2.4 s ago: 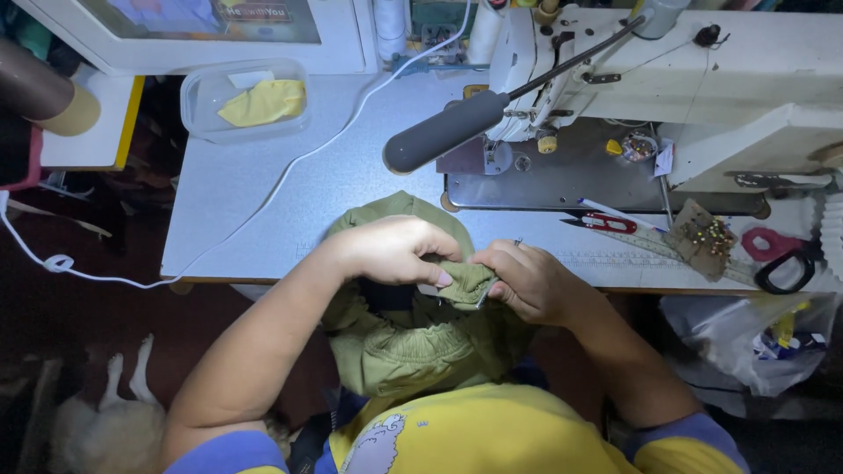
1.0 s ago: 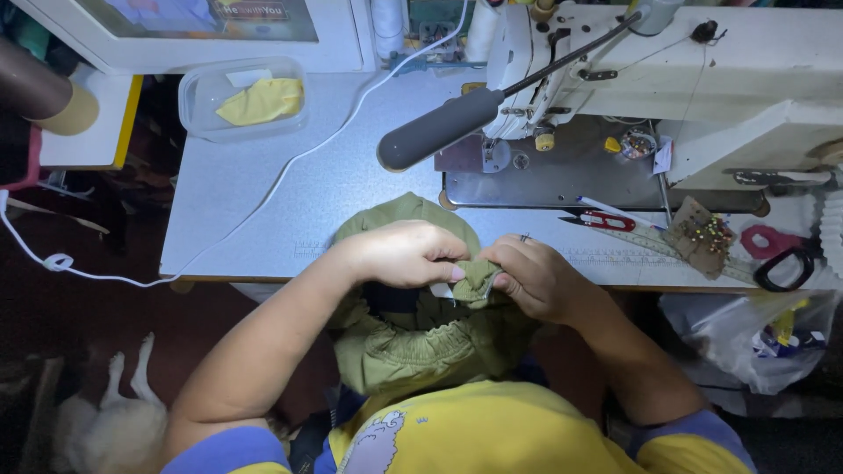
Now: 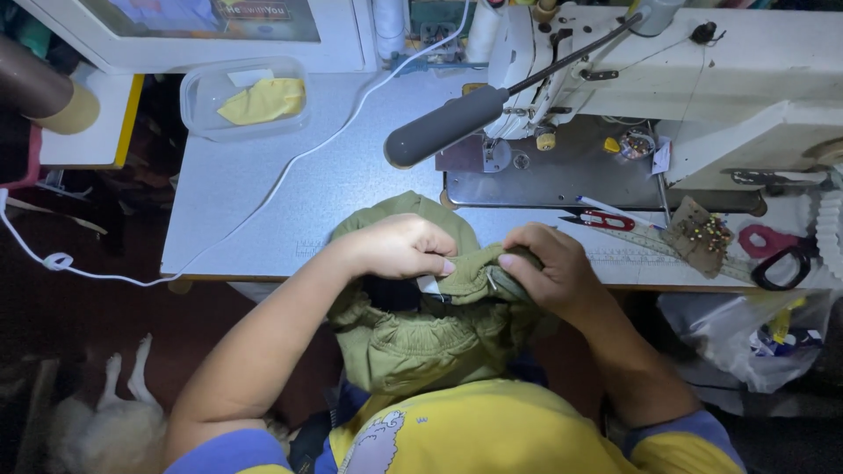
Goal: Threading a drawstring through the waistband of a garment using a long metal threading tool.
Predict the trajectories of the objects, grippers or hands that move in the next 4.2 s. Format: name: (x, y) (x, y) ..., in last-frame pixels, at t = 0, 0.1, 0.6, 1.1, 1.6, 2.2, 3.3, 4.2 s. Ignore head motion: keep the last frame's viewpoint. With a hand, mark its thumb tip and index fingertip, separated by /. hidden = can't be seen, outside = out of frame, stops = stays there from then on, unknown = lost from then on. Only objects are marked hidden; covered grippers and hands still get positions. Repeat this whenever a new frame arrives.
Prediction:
olive green shorts: (419, 316) (419, 314) (425, 313) (422, 311) (422, 311) (419, 310) (427, 310) (460, 281)
metal threading tool: (491, 280) (494, 279) (497, 268) (470, 278) (480, 274) hidden hidden hidden
left hand: (450, 270)/(441, 275) (451, 265)/(445, 271) (488, 279)/(481, 210) (454, 270)/(469, 247) (462, 248)/(485, 244) (460, 250)/(472, 233) (456, 258)/(450, 238) (382, 304)/(377, 282)
right hand: (503, 253)/(499, 242) (497, 255)/(488, 251) (500, 262)/(501, 240) (491, 268)/(499, 243) (486, 274)/(478, 266) (483, 261)/(487, 262) (489, 270)/(496, 257) (529, 243)/(548, 225)

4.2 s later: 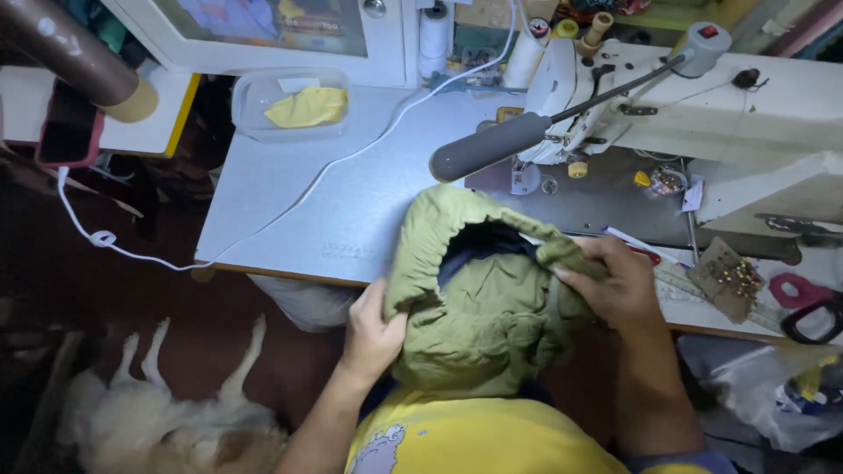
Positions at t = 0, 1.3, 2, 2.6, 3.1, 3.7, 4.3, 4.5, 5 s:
olive green shorts: (481, 296) (409, 239) (413, 241) (413, 241) (413, 242) (416, 233) (426, 238) stops
left hand: (401, 311)/(400, 289) (447, 205)/(439, 197) (471, 226)/(463, 223) (480, 229)/(470, 222) (474, 221)/(468, 218) (470, 193)/(469, 197) (476, 189)/(467, 175) (486, 205)/(484, 209) (485, 218)/(485, 223)
right hand: (552, 266)/(573, 250) (474, 260)/(467, 245) (484, 251)/(481, 239) (483, 254)/(482, 242) (515, 252)/(501, 241) (481, 269)/(481, 242) (503, 317)/(495, 288) (513, 259)/(511, 226) (500, 257)/(504, 233)

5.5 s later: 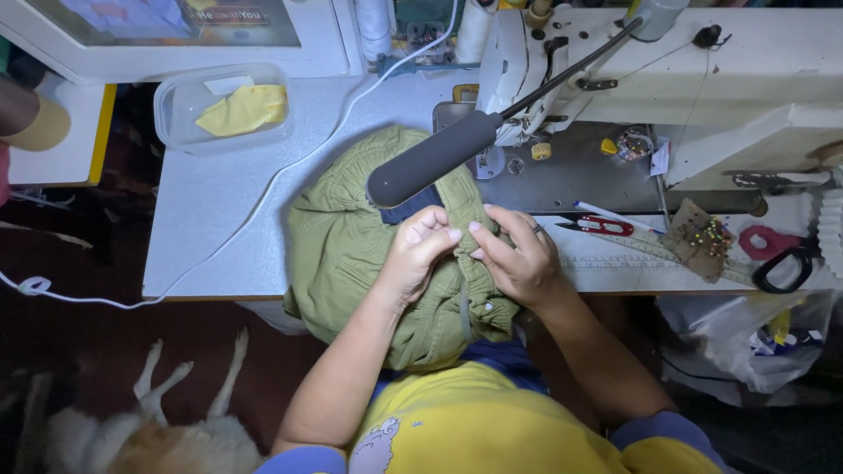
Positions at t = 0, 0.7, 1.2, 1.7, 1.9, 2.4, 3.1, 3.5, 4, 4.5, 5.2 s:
left hand: (459, 230)/(450, 230) (456, 223)/(453, 231) (462, 233)/(452, 243) (452, 212)/(451, 226) (453, 215)/(449, 233) (452, 207)/(451, 226) (448, 213)/(453, 211) (442, 203)/(441, 205) (446, 204)/(440, 214) (452, 201)/(442, 203) (445, 171)/(442, 159)
right hand: (473, 249)/(468, 229) (471, 255)/(463, 234) (470, 261)/(464, 237) (467, 259)/(462, 237) (468, 253)/(465, 230) (466, 253)/(464, 234) (463, 239)/(470, 197) (461, 241)/(460, 203) (460, 235)/(461, 204) (461, 229)/(472, 202) (481, 299)/(493, 301)

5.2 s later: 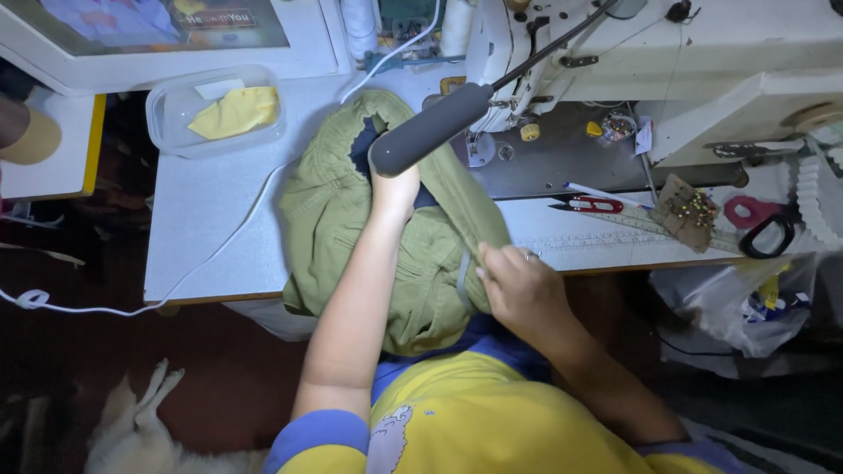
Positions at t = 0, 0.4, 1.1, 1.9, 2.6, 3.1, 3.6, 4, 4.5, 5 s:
left hand: (436, 155)/(432, 145) (451, 166)/(442, 177) (446, 167)/(442, 175) (436, 165)/(433, 169) (437, 178)/(438, 175) (424, 158)/(423, 145) (438, 177)/(431, 157) (446, 186)/(433, 173) (431, 159)/(424, 148) (440, 157)/(432, 138)
right hand: (479, 274)/(490, 276) (491, 234)/(491, 197) (451, 196)/(458, 158) (449, 205)/(452, 158) (448, 199)/(454, 159) (449, 198)/(449, 150) (448, 206)/(452, 157) (450, 206)/(449, 163) (447, 202)/(440, 164) (447, 199)/(444, 168)

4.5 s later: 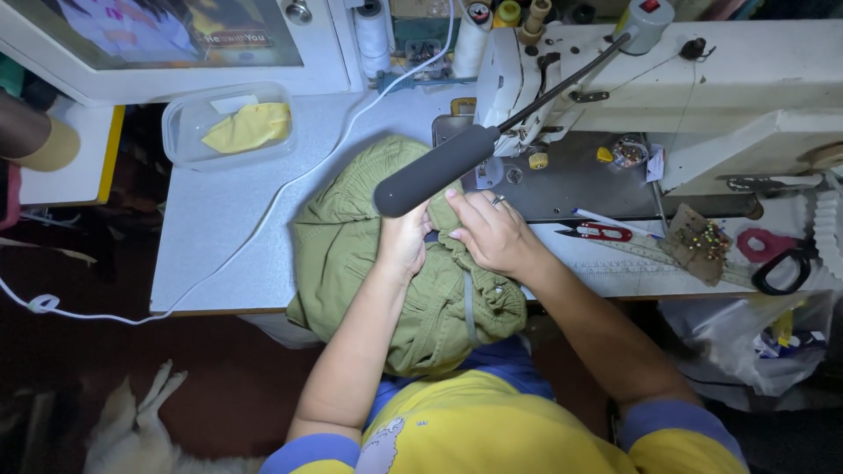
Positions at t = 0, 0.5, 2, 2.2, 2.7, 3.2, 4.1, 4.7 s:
olive green shorts: (402, 261) (402, 261) (398, 261) (400, 258) (404, 279) (413, 275) (412, 266) (408, 270)
left hand: (440, 187)/(433, 174) (449, 188)/(442, 168) (436, 188)/(431, 172) (436, 185)/(433, 175) (463, 199)/(459, 205) (455, 187)/(454, 197) (457, 192)/(455, 200) (457, 196)/(454, 196)
right hand: (454, 232)/(449, 194) (454, 229)/(452, 198) (450, 265)/(470, 224) (473, 267)/(475, 240) (496, 316)/(497, 287) (468, 252)/(465, 205) (462, 235)/(461, 192) (461, 223)/(463, 188)

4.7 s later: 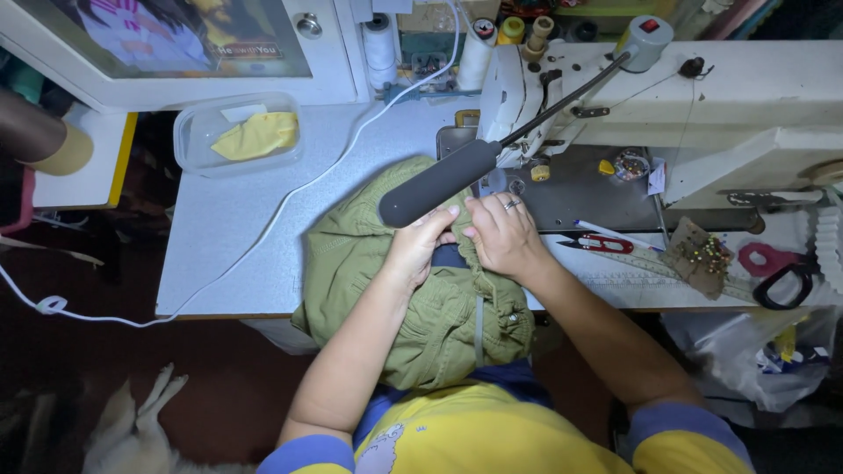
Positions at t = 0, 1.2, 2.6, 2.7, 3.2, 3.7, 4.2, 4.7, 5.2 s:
olive green shorts: (411, 279) (411, 282) (404, 276) (405, 278) (411, 296) (439, 304) (474, 347) (379, 243) (386, 248)
left hand: (460, 207)/(456, 206) (462, 190)/(457, 197) (451, 179)/(438, 160) (453, 177)/(437, 158) (467, 193)/(456, 215) (403, 361)/(324, 337) (158, 332)/(124, 290) (286, 181)/(264, 174) (399, 153)/(398, 153)
right hand: (464, 233)/(465, 198) (467, 242)/(458, 203) (472, 265)/(475, 238) (446, 248)/(473, 187) (475, 242)/(488, 193) (526, 230)/(512, 205) (835, 359)/(832, 308) (507, 235)/(518, 199) (501, 301)/(497, 261)

